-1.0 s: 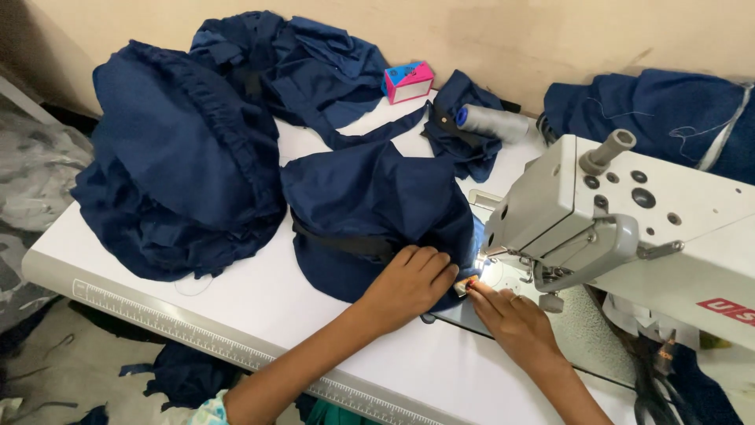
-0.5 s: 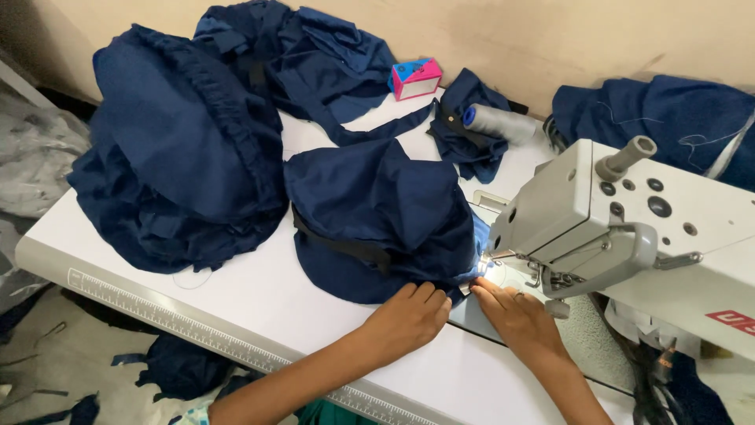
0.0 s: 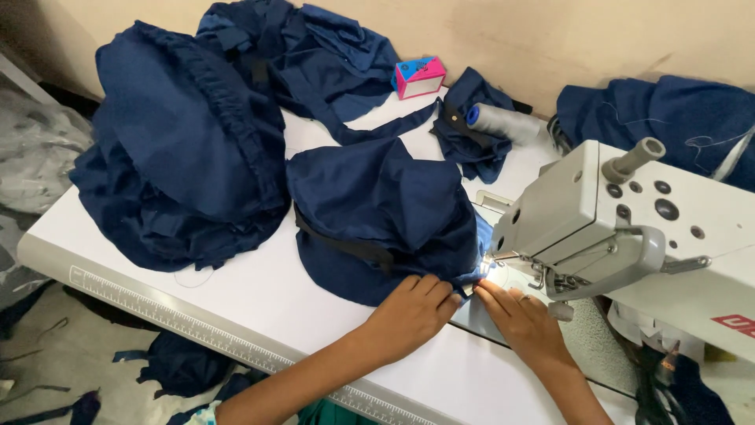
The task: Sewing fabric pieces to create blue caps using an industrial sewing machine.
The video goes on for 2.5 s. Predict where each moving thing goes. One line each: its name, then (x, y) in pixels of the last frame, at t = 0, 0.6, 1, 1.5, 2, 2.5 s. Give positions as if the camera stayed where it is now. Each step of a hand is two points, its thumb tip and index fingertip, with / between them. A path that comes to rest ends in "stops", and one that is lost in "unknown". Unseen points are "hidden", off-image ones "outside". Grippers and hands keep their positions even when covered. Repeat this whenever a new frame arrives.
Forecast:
navy blue cap with black band: (383, 221) (382, 219) (379, 217) (378, 218) (373, 235) (369, 243)
left hand: (443, 315)/(455, 295) (447, 296)/(462, 285) (445, 304)/(463, 295) (451, 309)/(466, 296) (461, 302)/(471, 291) (467, 296)/(472, 288)
right hand: (502, 306)/(480, 284) (498, 305)/(482, 288) (506, 304)/(481, 284) (502, 304)/(481, 284) (501, 298)/(486, 278) (496, 285)/(502, 276)

